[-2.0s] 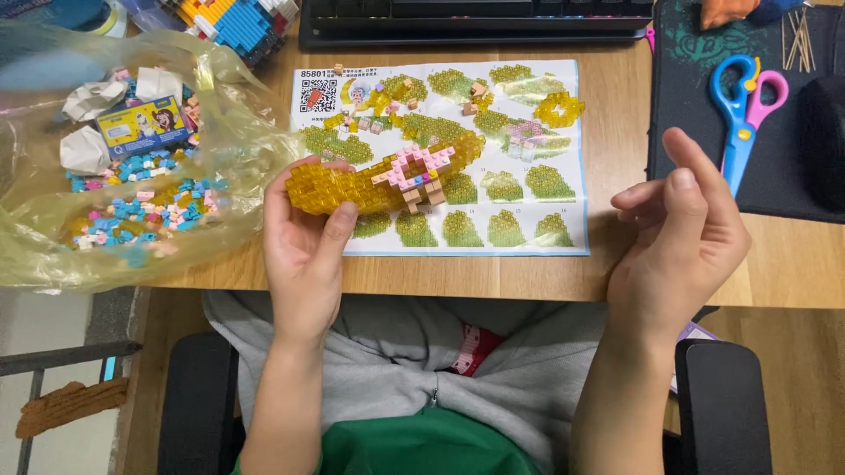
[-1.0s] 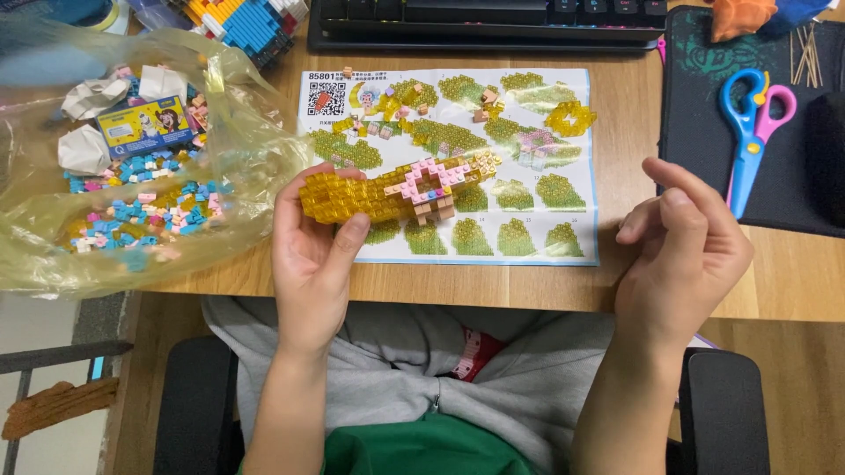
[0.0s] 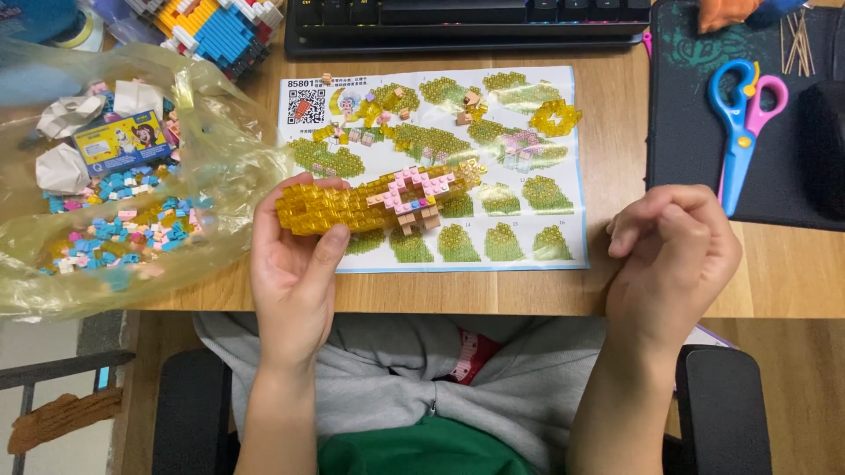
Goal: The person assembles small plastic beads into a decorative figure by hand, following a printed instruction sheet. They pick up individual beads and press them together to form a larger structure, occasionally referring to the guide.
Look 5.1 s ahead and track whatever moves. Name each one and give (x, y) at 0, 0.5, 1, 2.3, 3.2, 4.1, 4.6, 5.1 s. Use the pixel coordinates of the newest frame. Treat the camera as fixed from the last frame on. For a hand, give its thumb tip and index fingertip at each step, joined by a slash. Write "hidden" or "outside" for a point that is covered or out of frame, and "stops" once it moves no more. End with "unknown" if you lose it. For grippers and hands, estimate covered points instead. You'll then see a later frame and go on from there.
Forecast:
yellow crescent block model with pink figure: (376, 202) (378, 204) (384, 208) (408, 226) (404, 217) (363, 183) (368, 180) (378, 176)
small yellow ring of blocks: (554, 119) (554, 119) (554, 119) (554, 119) (554, 119) (554, 119) (548, 119) (490, 210)
left hand: (341, 228)/(308, 182) (343, 231)/(310, 184) (348, 233)/(315, 186) (378, 263)/(347, 212) (372, 244)/(341, 196) (337, 208)/(293, 166) (345, 206)/(308, 166) (351, 204)/(315, 165)
right hand: (664, 213)/(642, 219) (662, 208)/(635, 210) (661, 205)/(631, 202) (661, 221)/(655, 235) (663, 215)/(640, 221) (577, 163)/(587, 91) (570, 142)/(569, 99) (509, 233)/(519, 199)

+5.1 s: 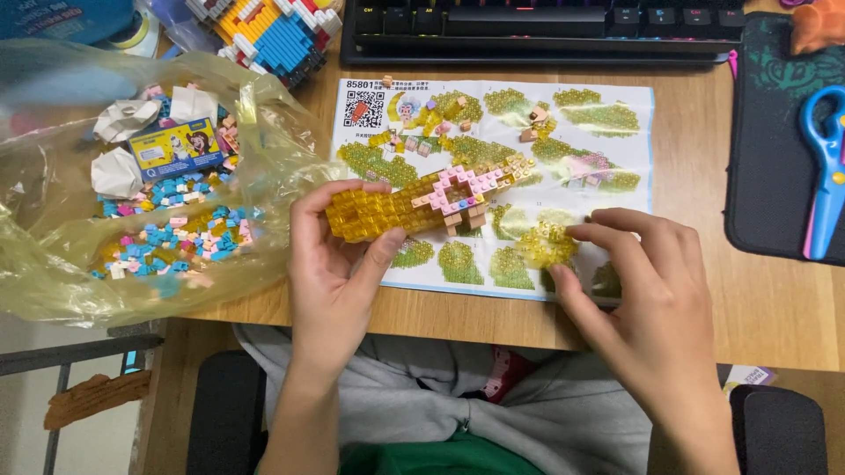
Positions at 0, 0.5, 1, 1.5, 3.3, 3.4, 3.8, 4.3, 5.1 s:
yellow crescent block model with pink figure: (425, 202) (468, 219) (502, 211) (468, 194) (470, 182) (470, 189) (469, 194) (464, 185) (471, 191)
small yellow ring of blocks: (547, 245) (546, 252) (572, 246) (636, 236) (614, 218) stops
left hand: (394, 232)/(358, 188) (425, 228)/(387, 172) (473, 263)/(428, 195) (423, 229)/(387, 170) (436, 213)/(414, 164) (438, 219)/(415, 167) (430, 220)/(402, 167) (426, 208)/(387, 155) (427, 218)/(364, 157)
right hand: (562, 268)/(576, 232) (556, 265)/(574, 243) (574, 264)/(604, 243) (635, 258)/(668, 237) unknown

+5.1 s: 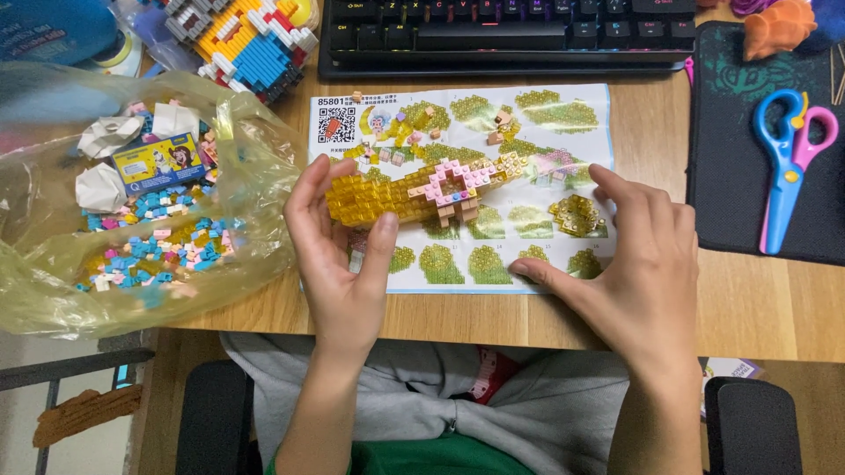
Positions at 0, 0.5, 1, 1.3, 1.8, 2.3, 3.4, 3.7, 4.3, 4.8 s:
small yellow ring of blocks: (574, 215) (574, 215) (574, 215) (567, 230) (569, 222) (557, 227) (509, 235) (508, 231) (507, 231) (516, 241)
left hand: (386, 218)/(325, 162) (510, 348)/(487, 284) (494, 351)/(466, 290) (494, 352)/(469, 276) (489, 315)/(467, 261) (500, 259)/(504, 227) (481, 247)/(486, 235) (479, 245)/(484, 233) (478, 242)/(487, 234) (488, 251)/(496, 240)
right hand: (521, 264)/(596, 170) (534, 257)/(579, 193) (562, 253)/(573, 205) (568, 251)/(571, 209) (576, 244)/(586, 199) (564, 247)/(581, 214) (629, 224)/(656, 206) (631, 223)/(655, 207) (615, 222)/(622, 202) (546, 251)/(540, 231)

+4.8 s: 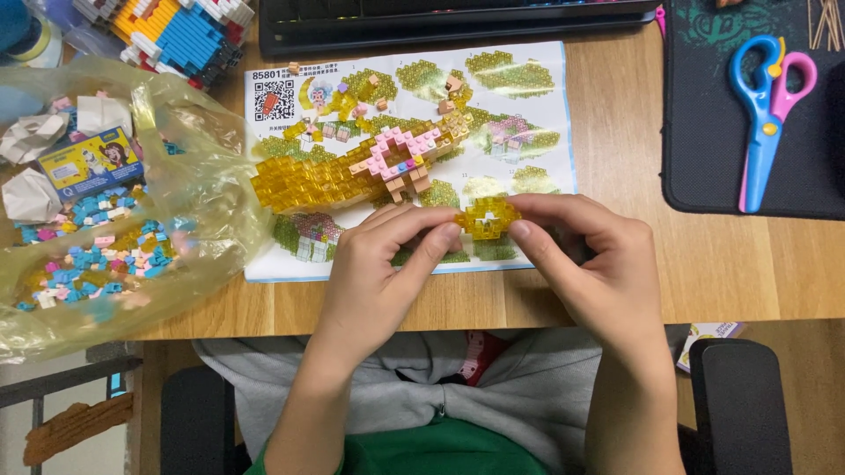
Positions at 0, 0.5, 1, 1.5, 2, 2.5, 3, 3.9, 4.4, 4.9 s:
small yellow ring of blocks: (487, 218) (488, 212) (530, 177) (501, 196) (499, 200) (477, 228) (473, 231) (468, 223) (470, 225) (471, 206)
left hand: (453, 231)/(463, 218) (452, 229)/(463, 211) (456, 232)/(470, 210) (463, 237)/(469, 199) (463, 235)/(471, 194) (466, 243)/(466, 213) (478, 251)/(476, 223) (472, 240)/(471, 216) (475, 241)/(470, 218) (472, 232)/(462, 179)
right hand: (516, 226)/(509, 206) (518, 220)/(511, 198) (554, 195)/(555, 172) (535, 208)/(529, 188) (534, 210)/(526, 194) (492, 248)/(497, 226) (496, 233)/(496, 220) (493, 228)/(487, 210) (492, 229)/(487, 214) (496, 213)/(493, 195)

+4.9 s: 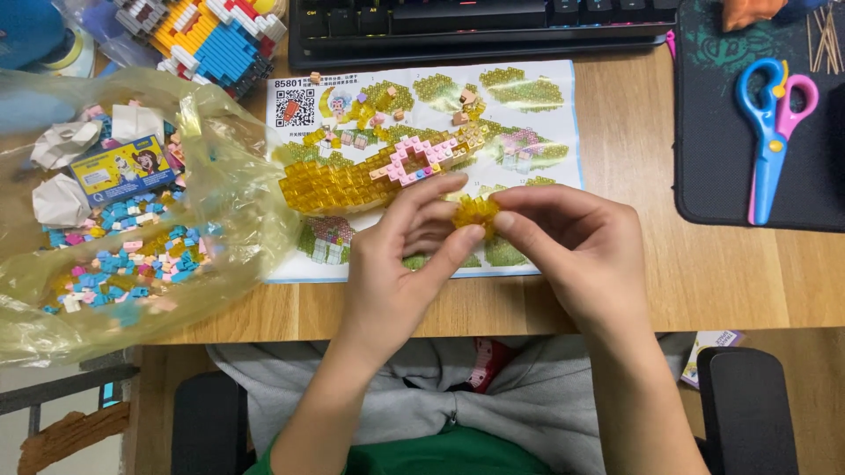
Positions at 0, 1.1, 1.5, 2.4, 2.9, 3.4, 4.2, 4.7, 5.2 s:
left hand: (477, 239)/(467, 188) (476, 214)/(477, 187) (482, 214)/(475, 192) (480, 215)/(476, 192) (483, 221)/(479, 200) (476, 219)/(483, 206) (474, 221)/(477, 203) (483, 221)/(481, 203) (482, 225)/(471, 211)

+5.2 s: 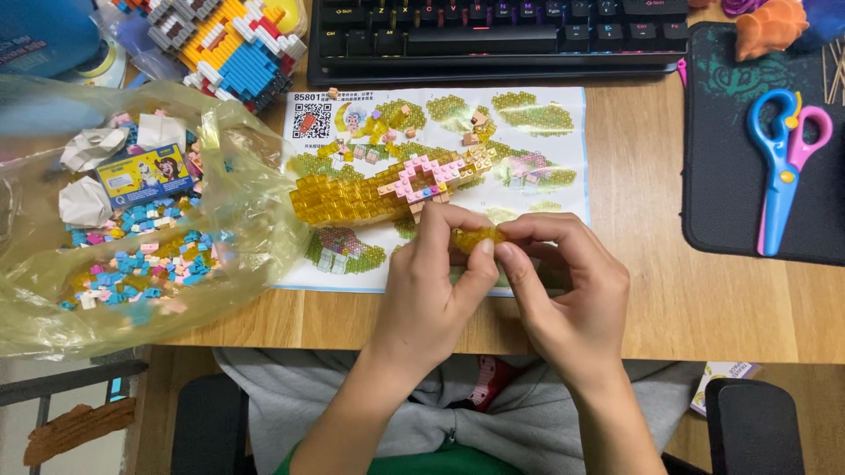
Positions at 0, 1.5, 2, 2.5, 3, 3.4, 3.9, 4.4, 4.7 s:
small yellow ring of blocks: (479, 239) (487, 245) (492, 254) (486, 249) (489, 212) (474, 213) (477, 221) (497, 218) (503, 232)
left hand: (485, 246)/(476, 232) (478, 246)/(481, 225) (498, 280)/(506, 228) (489, 271)/(505, 229) (473, 238)/(471, 219) (461, 234)/(452, 203) (458, 243)/(455, 214) (465, 257)/(472, 209) (485, 262)/(481, 203)
right hand: (505, 247)/(508, 234) (513, 245)/(510, 235) (512, 254)/(508, 246) (506, 253)/(503, 248) (501, 236)/(496, 232) (505, 229)/(503, 225) (549, 193)/(551, 171) (489, 242)/(506, 213) (514, 248)/(524, 199)

